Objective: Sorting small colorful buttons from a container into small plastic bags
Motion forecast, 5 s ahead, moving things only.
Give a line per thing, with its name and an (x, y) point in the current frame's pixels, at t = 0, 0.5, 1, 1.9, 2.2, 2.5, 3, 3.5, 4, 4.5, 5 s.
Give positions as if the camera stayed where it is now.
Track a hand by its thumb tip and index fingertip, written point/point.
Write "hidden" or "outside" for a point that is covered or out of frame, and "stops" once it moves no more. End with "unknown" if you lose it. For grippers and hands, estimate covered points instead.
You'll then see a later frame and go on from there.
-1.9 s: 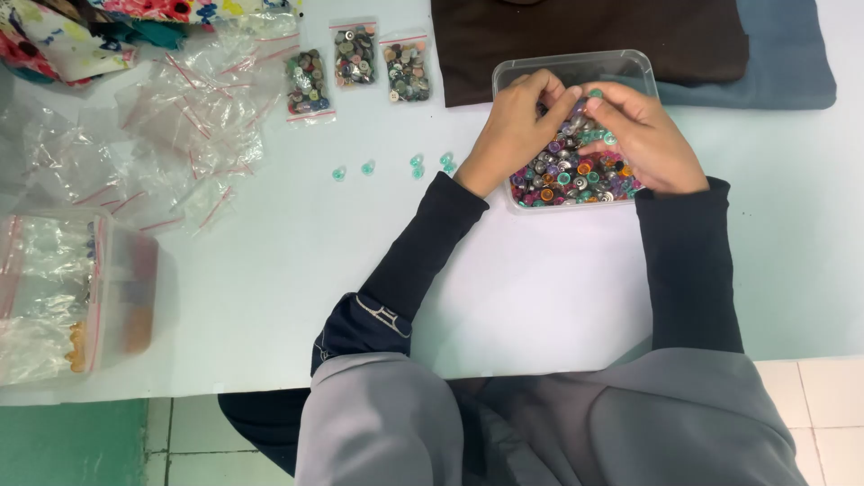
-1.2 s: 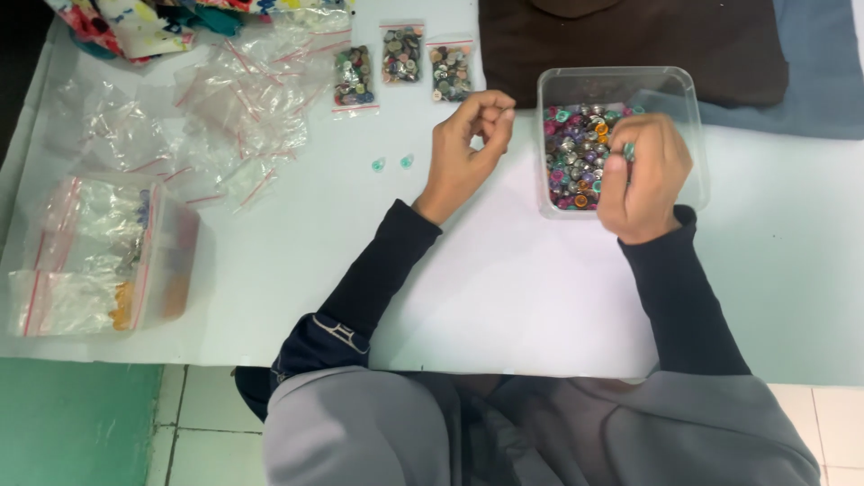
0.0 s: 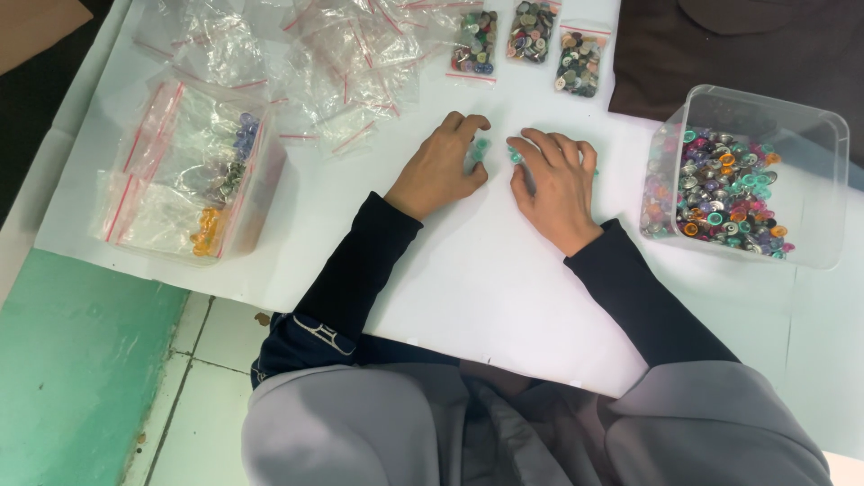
left hand: (477, 166)/(485, 127) (488, 160)/(495, 140) (495, 165)/(496, 132) (664, 220)/(679, 163) (674, 210)/(682, 175) (722, 162)/(720, 151) (729, 145)/(744, 137) (752, 159)/(739, 163) (776, 163)/(774, 149) (773, 136)/(753, 140) (730, 157)/(757, 138)
right hand: (516, 162)/(510, 143) (528, 159)/(519, 147) (523, 165)/(522, 146) (690, 231)/(704, 166) (709, 211)/(707, 183) (752, 177)/(750, 152) (807, 182)/(787, 133) (788, 174)/(777, 138) (782, 177)/(774, 150) (761, 166)/(801, 127) (740, 178)/(728, 150)

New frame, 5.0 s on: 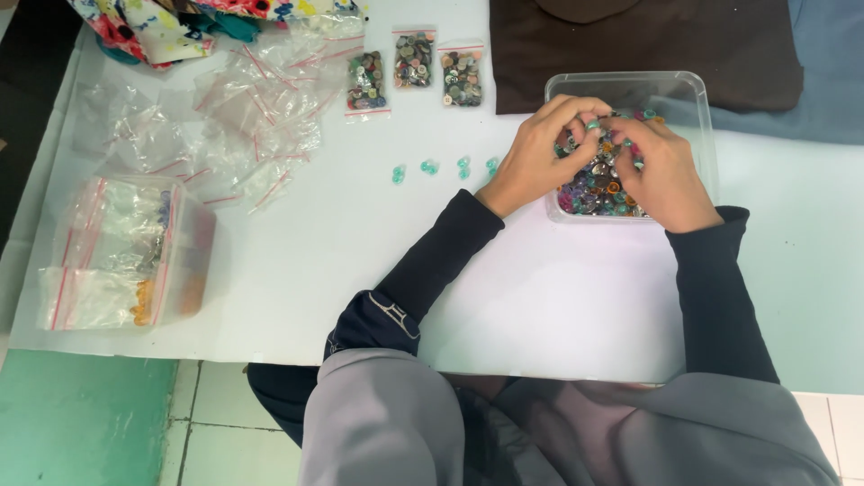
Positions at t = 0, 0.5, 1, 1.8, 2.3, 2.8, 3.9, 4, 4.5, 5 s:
small clear zip bag: hidden hidden hidden hidden (274, 169) (319, 160) (364, 206) (362, 206) (340, 201) (273, 153)
pair of teal buttons: (594, 124) hidden hidden hidden (360, 179) (360, 179) (360, 179) (360, 179) hidden hidden
left hand: (594, 134)/(609, 113) (412, 137)/(413, 123) (363, 185)/(362, 176) (263, 198)/(256, 182) (278, 176)/(277, 175) (299, 161)/(295, 164) (364, 172)/(404, 196) (359, 175)/(397, 197) (340, 179)/(370, 198) (236, 125)/(285, 119)
right hand: (624, 149)/(604, 127) (615, 120)/(598, 101) (377, 170)/(369, 164) (306, 189)/(286, 168) (282, 185)/(258, 155) (314, 178)/(332, 136) (376, 187)/(369, 170) (377, 188)/(370, 170) (370, 200)/(371, 203) (368, 189)/(341, 171)

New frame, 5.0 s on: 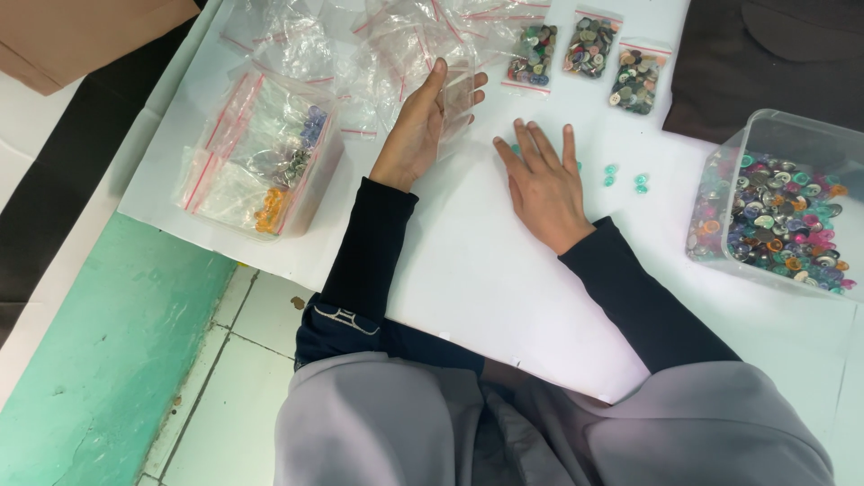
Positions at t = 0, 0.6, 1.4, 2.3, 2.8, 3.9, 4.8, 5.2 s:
small clear zip bag: (455, 103) (499, 149) (490, 116) (505, 140) (503, 142) (526, 161) (560, 150) (563, 155)
pair of teal buttons: (641, 182) (641, 182) (641, 182) hidden hidden (593, 159) (626, 126) (645, 107)
pair of teal buttons: (610, 174) (610, 174) (610, 174) (610, 174) (567, 131) hidden hidden hidden
left hand: (439, 64)/(475, 71) (510, 122)/(538, 128) (467, 77)/(513, 77) (498, 99)/(536, 104) (497, 105)/(533, 115) (524, 119)/(557, 130) (561, 107)/(597, 122) (570, 121)/(601, 134)
right hand: (514, 167)/(498, 140) (561, 125)/(559, 102) (546, 169)/(527, 168) (577, 135)/(572, 116) (566, 137)/(556, 121) (595, 166)/(590, 157) (630, 187)/(618, 187) (637, 115)/(637, 104)

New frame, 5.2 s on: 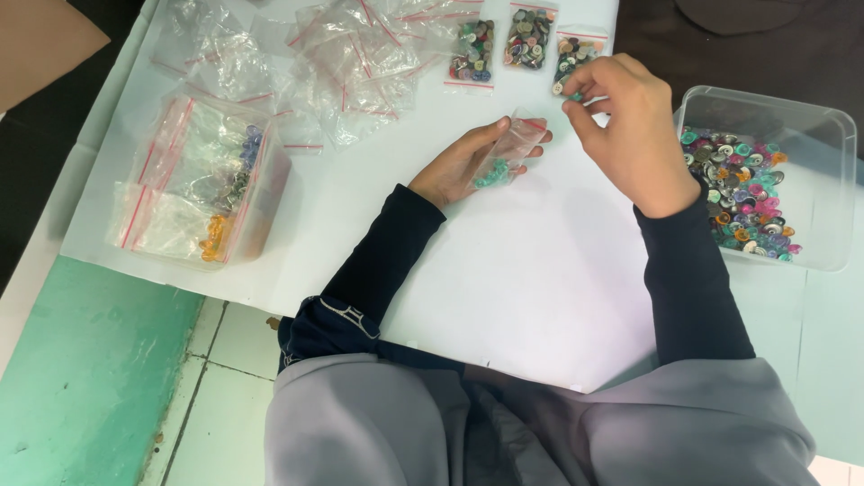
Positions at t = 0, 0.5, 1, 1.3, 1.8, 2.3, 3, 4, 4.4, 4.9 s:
small clear zip bag: (508, 151) (499, 142) (512, 116) (515, 107) (510, 107) (510, 110) (515, 109) (505, 122) (509, 115) (516, 119)
left hand: (507, 117)/(543, 126) (484, 94)/(526, 100) (501, 115)/(502, 93) (499, 122)/(499, 119) (497, 123)/(489, 126) (513, 139)/(507, 126) (512, 130)/(513, 124) (502, 131)/(510, 119) (493, 117)/(498, 125) (503, 125)/(508, 120)
right hand: (571, 105)/(568, 95) (532, 97)/(538, 68) (520, 121)/(522, 118) (524, 122)/(530, 121) (517, 129)/(517, 122) (515, 131)/(515, 116) (516, 129)/(518, 107) (516, 127)/(515, 106) (526, 114)/(512, 108) (521, 118)/(516, 116)

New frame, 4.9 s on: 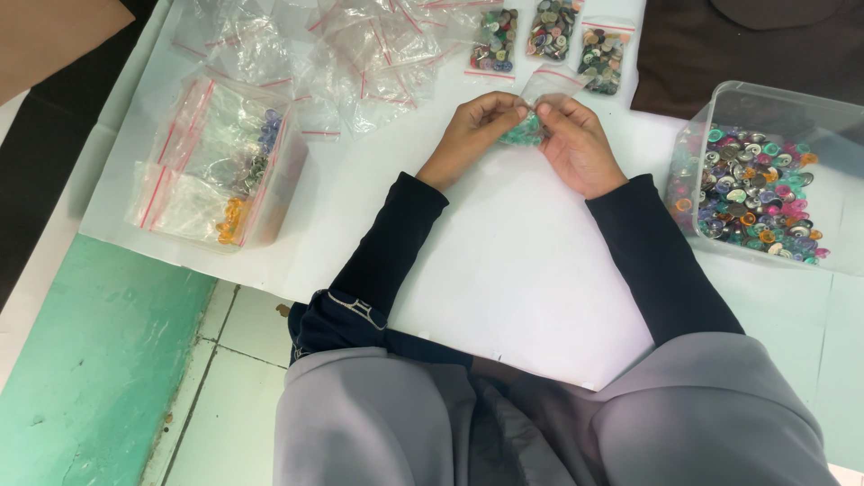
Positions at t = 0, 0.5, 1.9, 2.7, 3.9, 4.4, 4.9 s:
small clear zip bag: (539, 108) (540, 112) (533, 108) (531, 108) (526, 108) (514, 103) (507, 111)
left hand: (524, 113)/(530, 109) (528, 116)/(534, 106) (529, 130)/(527, 124) (529, 138)/(525, 126) (529, 133)/(526, 119) (518, 115)/(519, 109) (515, 121)/(521, 121)
right hand: (543, 107)/(539, 104) (531, 122)/(531, 107) (542, 114)/(548, 109) (537, 114)/(545, 97) (535, 119)/(541, 100) (524, 132)/(529, 105) (521, 134)/(524, 110)

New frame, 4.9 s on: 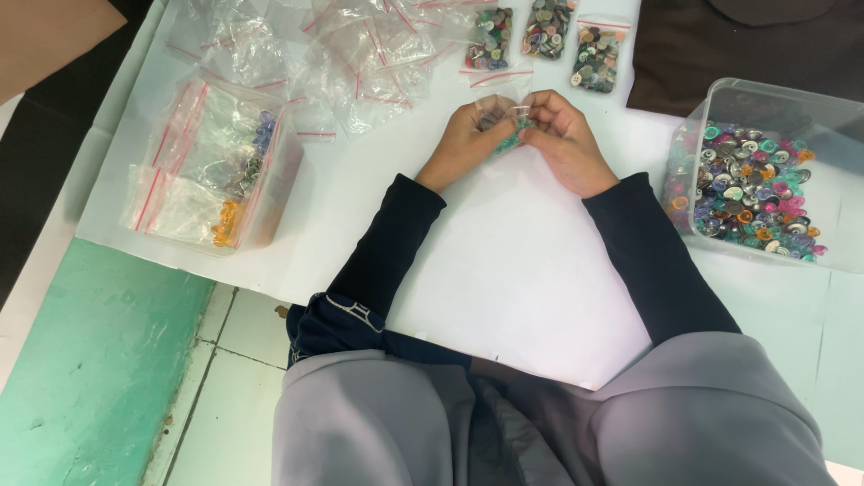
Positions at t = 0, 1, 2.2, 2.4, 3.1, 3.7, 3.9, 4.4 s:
small clear zip bag: (505, 111) (523, 96) (524, 96) (527, 103) (526, 103) (522, 103) stops
right hand: (519, 133)/(522, 109) (540, 106)/(544, 93) (518, 129)/(528, 95) (517, 131)/(525, 94) (520, 130)/(529, 97) (512, 136)/(525, 111) (521, 127)/(522, 111) (528, 117)/(522, 116)

